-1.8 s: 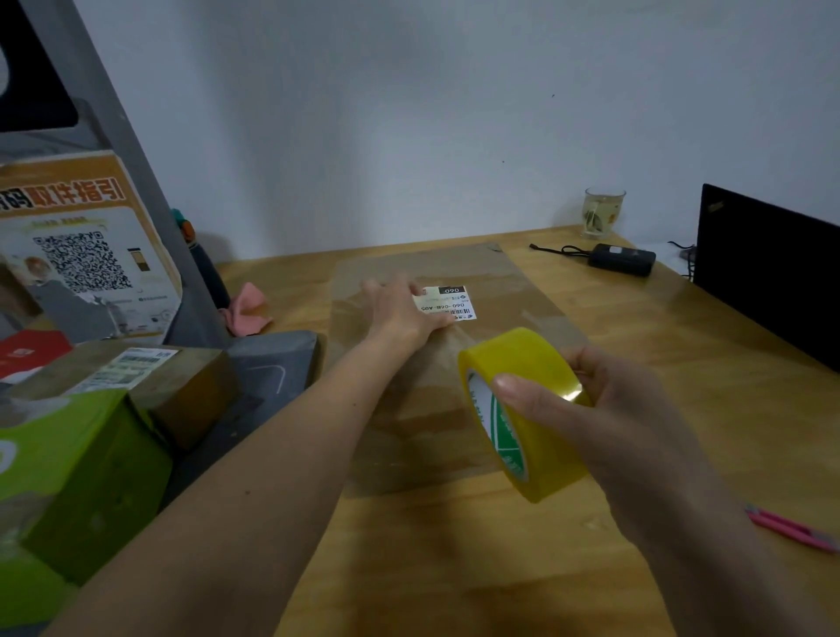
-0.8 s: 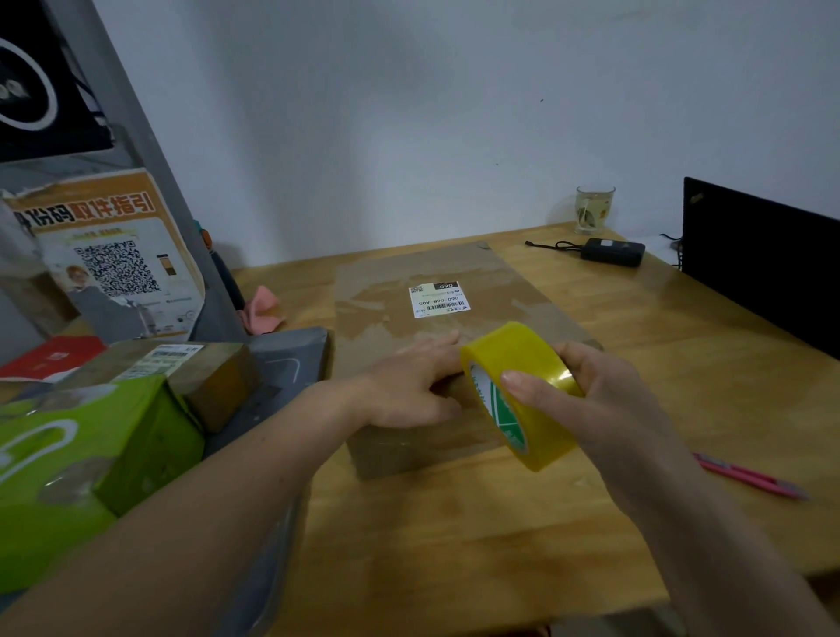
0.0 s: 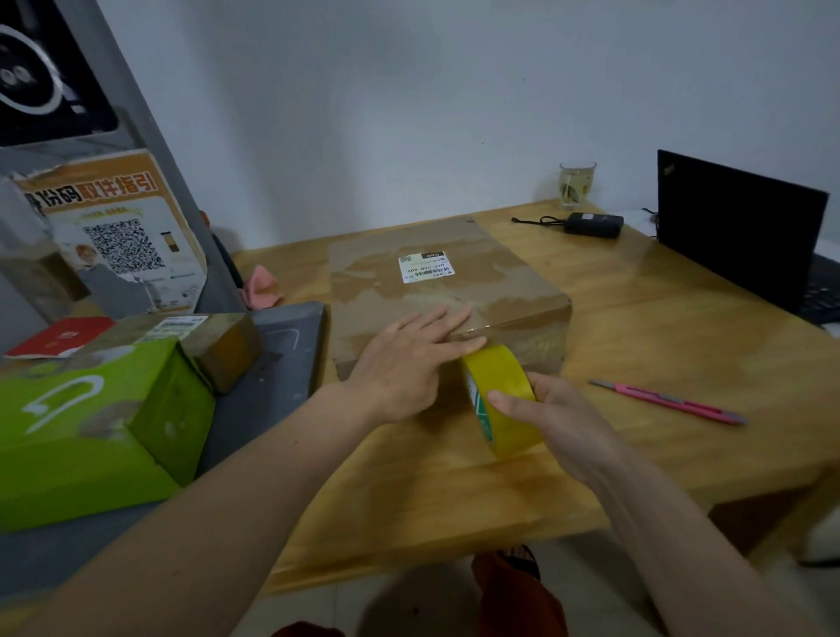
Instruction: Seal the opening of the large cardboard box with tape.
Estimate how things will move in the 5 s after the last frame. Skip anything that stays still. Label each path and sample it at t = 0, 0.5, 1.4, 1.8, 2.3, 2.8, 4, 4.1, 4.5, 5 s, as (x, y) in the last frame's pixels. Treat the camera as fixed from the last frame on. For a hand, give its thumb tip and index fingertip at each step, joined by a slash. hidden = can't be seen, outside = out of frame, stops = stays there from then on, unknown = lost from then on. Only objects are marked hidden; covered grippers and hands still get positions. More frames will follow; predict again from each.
large brown cardboard box: (442, 302) (445, 307) (403, 236) (380, 286) (370, 297) (353, 295) (377, 336) (379, 334) (358, 321) (303, 231)
yellow roll of packing tape: (500, 399) (507, 401) (507, 401) (507, 401) (303, 77) (312, 2) (528, 143) (524, 147) (485, 141) outside
left hand: (431, 358)/(489, 323) (398, 370)/(356, 348) outside/(209, 210) (193, 5)/(103, 131) (294, 57)/(349, 60) (316, 70)/(328, 4) (452, 88)/(405, 155) (450, 100)/(440, 127) (395, 91)/(350, 178) (218, 9)/(205, 55)
right hand: (487, 395)/(480, 395) (536, 335)/(562, 326) outside/(572, 2) (454, 43)/(448, 55) (470, 51)/(439, 48) outside (561, 109)/(584, 92) (564, 119)/(587, 96) (518, 116)/(533, 88) outside

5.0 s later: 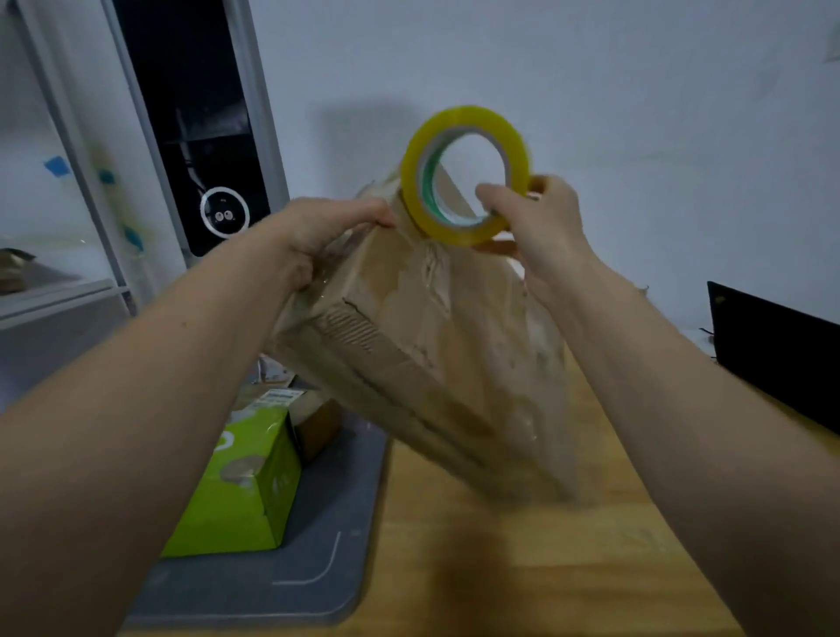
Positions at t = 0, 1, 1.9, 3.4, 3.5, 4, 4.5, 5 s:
large brown cardboard box: (433, 348) (501, 461) (492, 462) stops
yellow roll of packing tape: (465, 175) (367, 380) (480, 372) (518, 369) (523, 370) (525, 368) (608, 363) (617, 360)
left hand: (399, 217)/(382, 236) (374, 426)/(356, 405) (415, 423)/(370, 393) (532, 436)/(472, 388) (525, 428)/(454, 387) (523, 419)/(475, 379) (531, 424)/(473, 386) (534, 426)/(497, 386)
right hand: (475, 187)/(502, 185) (384, 391)/(403, 377) (487, 377)/(493, 381) (534, 376)/(542, 361) (545, 374)/(545, 360) (540, 377)/(543, 365) (628, 345)/(620, 331) (631, 350)/(630, 344)

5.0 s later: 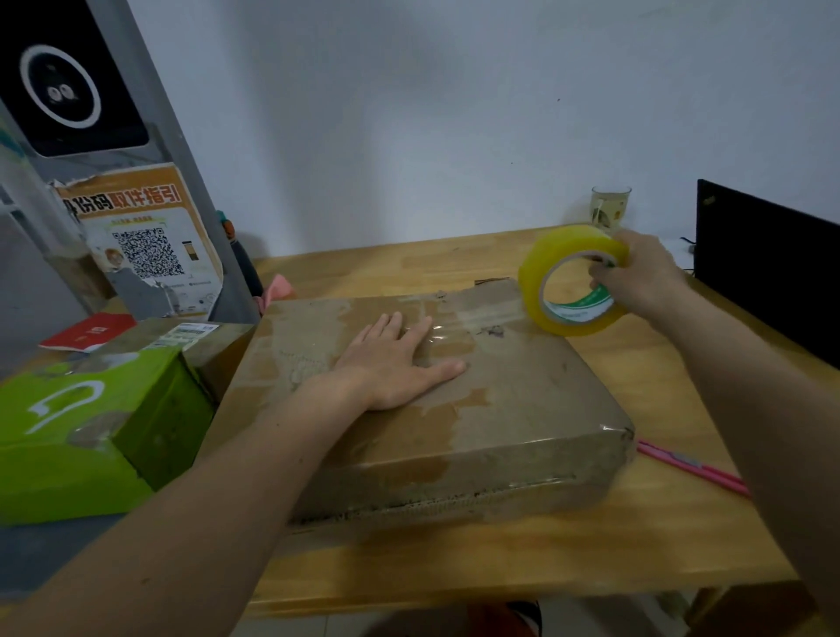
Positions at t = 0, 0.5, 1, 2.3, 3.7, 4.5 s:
large brown cardboard box: (420, 401) (420, 401) (420, 401) (402, 394) (418, 344) (304, 329)
yellow roll of packing tape: (575, 280) (606, 313) (603, 308) (598, 332) outside (525, 94)
left hand: (464, 365)/(432, 314) (473, 363)/(432, 320) (615, 380)/(549, 310) (502, 341)/(460, 313) (480, 53)/(481, 12) (269, 92)/(311, 80)
right hand: (593, 267)/(593, 260) (620, 299)/(623, 284) (620, 289)/(615, 276) (568, 357)/(555, 376) outside/(562, 12) (528, 125)/(530, 100)

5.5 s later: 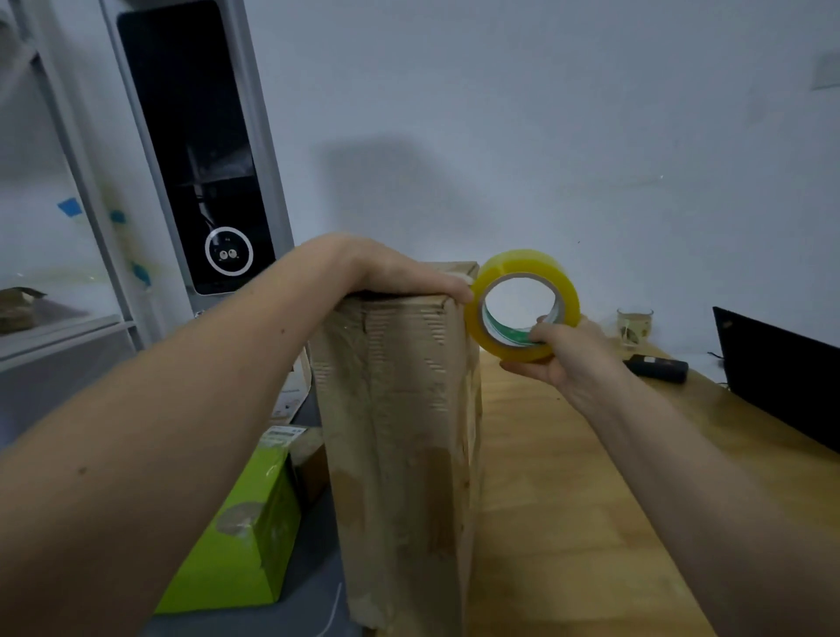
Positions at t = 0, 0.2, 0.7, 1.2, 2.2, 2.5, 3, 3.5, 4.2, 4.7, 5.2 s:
large brown cardboard box: (400, 447) (405, 453) (477, 405) (511, 495) (525, 505) stops
yellow roll of packing tape: (521, 305) (524, 309) (478, 251) (386, 419) (489, 419) (464, 425) (479, 431) (479, 431) (479, 431) (473, 417) (471, 422)
pink utility knife: (781, 589) (781, 589) (781, 589) (781, 589) (781, 589) (781, 589) (781, 589) (759, 585) (757, 463) (513, 511) (506, 410)
left hand: (496, 306)/(439, 333) (474, 304)/(438, 312) (420, 319)/(379, 291) (389, 496)/(379, 491) (434, 490)/(380, 440) (510, 496)/(445, 447) (517, 506)/(453, 506) (689, 567)/(648, 496) (559, 445)/(561, 409) (458, 417)/(420, 392) (470, 433)/(460, 426)
right hand: (524, 334)/(535, 315) (520, 342)/(534, 318) (502, 273)/(511, 244) (410, 403)/(416, 389) (504, 408)/(516, 407) (470, 433)/(488, 432) (563, 427)/(566, 418) (730, 528)/(725, 510) (744, 462)/(745, 437) (510, 506)/(500, 493) (497, 413)/(506, 426)

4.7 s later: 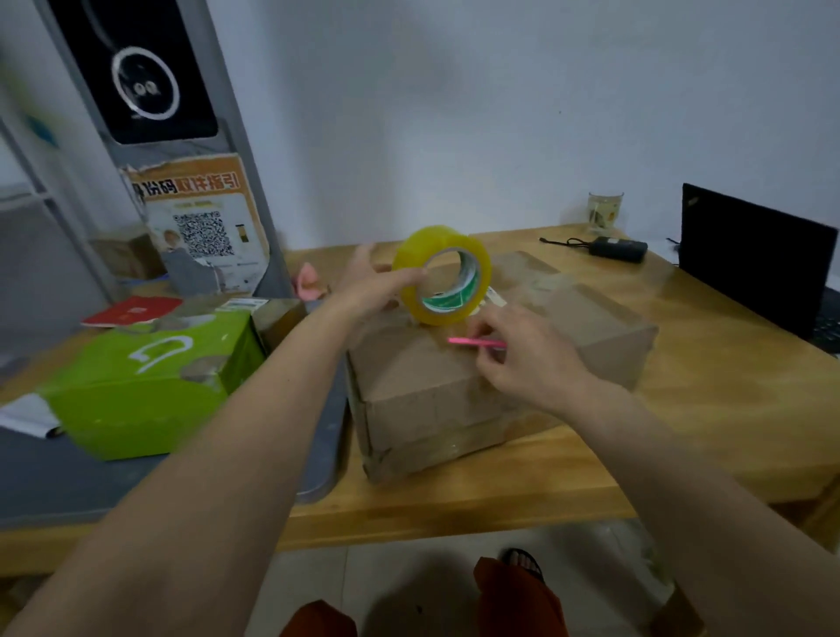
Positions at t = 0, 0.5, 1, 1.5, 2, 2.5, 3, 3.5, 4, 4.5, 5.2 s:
yellow roll of packing tape: (442, 276) (440, 282) (463, 277) (450, 271) (445, 267) (438, 261) (439, 262) (440, 265) (433, 257) (426, 257) (414, 252)
pink utility knife: (480, 343) (479, 259) (495, 239) (469, 342) (460, 332) (470, 347) (456, 344) (454, 344) (465, 341) (455, 335) (463, 324)
left hand: (428, 270)/(389, 250) (439, 288)/(429, 283) (458, 292)/(447, 278) (451, 285)/(433, 273) (445, 282)/(426, 271) (435, 271)/(417, 269) (435, 275)/(417, 270) (436, 277)/(416, 271) (433, 272)/(418, 272) (422, 273)/(418, 277) (411, 272)/(415, 274)
right hand: (476, 349)/(467, 338) (467, 271)/(475, 283) (490, 252)/(500, 228) (456, 344)/(485, 335) (469, 345)/(464, 356) (452, 337)/(450, 351) (440, 332)/(430, 338) (441, 333)/(440, 325) (458, 329)/(451, 324) (451, 309)/(435, 301) (437, 319)/(435, 312)

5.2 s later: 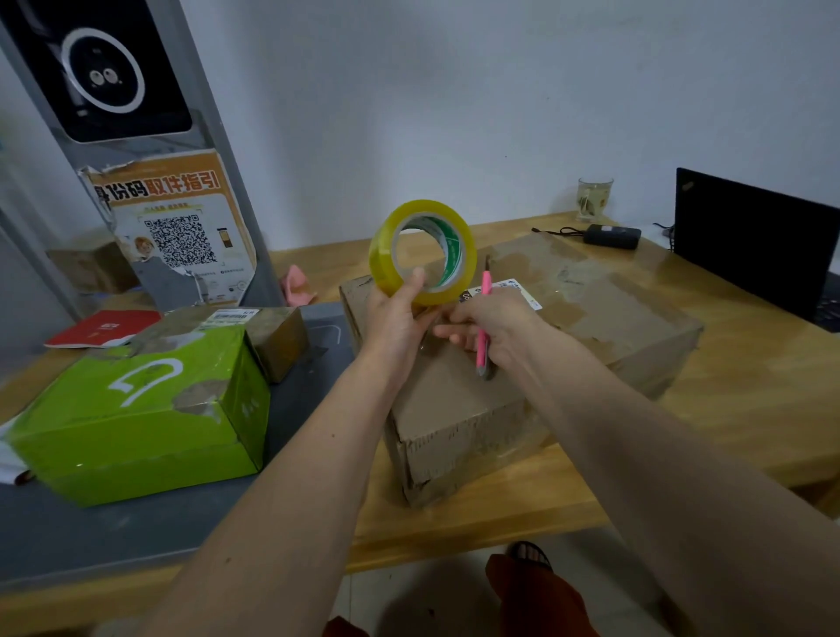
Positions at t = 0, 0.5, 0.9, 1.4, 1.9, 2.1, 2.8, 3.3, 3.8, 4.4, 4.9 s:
yellow roll of packing tape: (423, 252) (419, 251) (415, 253) (389, 256) (346, 275) (353, 287) (390, 281) (455, 279) (304, 305) (347, 274) (413, 268)
pink utility knife: (483, 328) (486, 323) (492, 318) (483, 316) (457, 332) (482, 328) (661, 256) (677, 326) (691, 387) (691, 387) hidden
left hand: (423, 275)/(428, 277) (418, 272)/(425, 275) (415, 272)/(416, 269) (392, 274)/(390, 275) (349, 288)/(355, 278) (356, 294)/(361, 291) (389, 293)/(395, 284) (454, 295)/(453, 283) (301, 320)/(314, 303) (346, 283)/(353, 275) (414, 271)/(413, 266)
right hand: (452, 324)/(448, 315) (444, 328)/(457, 312) (443, 328)/(458, 317) (444, 332)/(459, 314) (437, 329)/(426, 311) (464, 318)/(453, 301) (632, 250)/(624, 261) (694, 363)/(702, 354) (363, 370)/(400, 320) (403, 350)/(403, 320) (550, 285)/(587, 259)

